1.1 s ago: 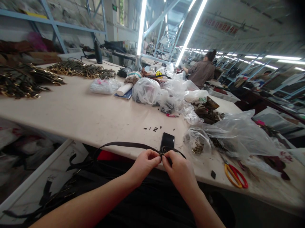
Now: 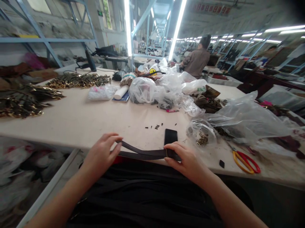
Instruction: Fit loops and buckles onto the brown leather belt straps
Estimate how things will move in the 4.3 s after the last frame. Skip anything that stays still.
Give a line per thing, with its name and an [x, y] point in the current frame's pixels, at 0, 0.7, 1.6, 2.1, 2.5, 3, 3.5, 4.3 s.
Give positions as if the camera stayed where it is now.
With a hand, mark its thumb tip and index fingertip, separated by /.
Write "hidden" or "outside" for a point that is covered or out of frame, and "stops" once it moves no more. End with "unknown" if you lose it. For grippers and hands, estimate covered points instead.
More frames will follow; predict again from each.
dark brown leather strap: [145, 154] [148, 164] [157, 162] [154, 169] [141, 174] [142, 170] [142, 169] [157, 166]
brass slider buckle: [167, 153] [160, 162] [150, 161] [148, 168] [154, 173] [158, 169] [160, 169] [144, 164]
left hand: [124, 145]/[125, 141] [137, 163]/[149, 152] [147, 160]/[143, 169] [147, 169]/[145, 175] [126, 173]/[129, 175] [123, 171]/[125, 171] [125, 173]/[127, 169] [138, 166]/[137, 168]
right hand: [166, 157]/[163, 149] [159, 168]/[158, 157] [152, 173]/[150, 156] [147, 177]/[148, 166] [153, 180]/[154, 169] [157, 174]/[159, 164] [159, 174]/[160, 165] [170, 171]/[168, 164]

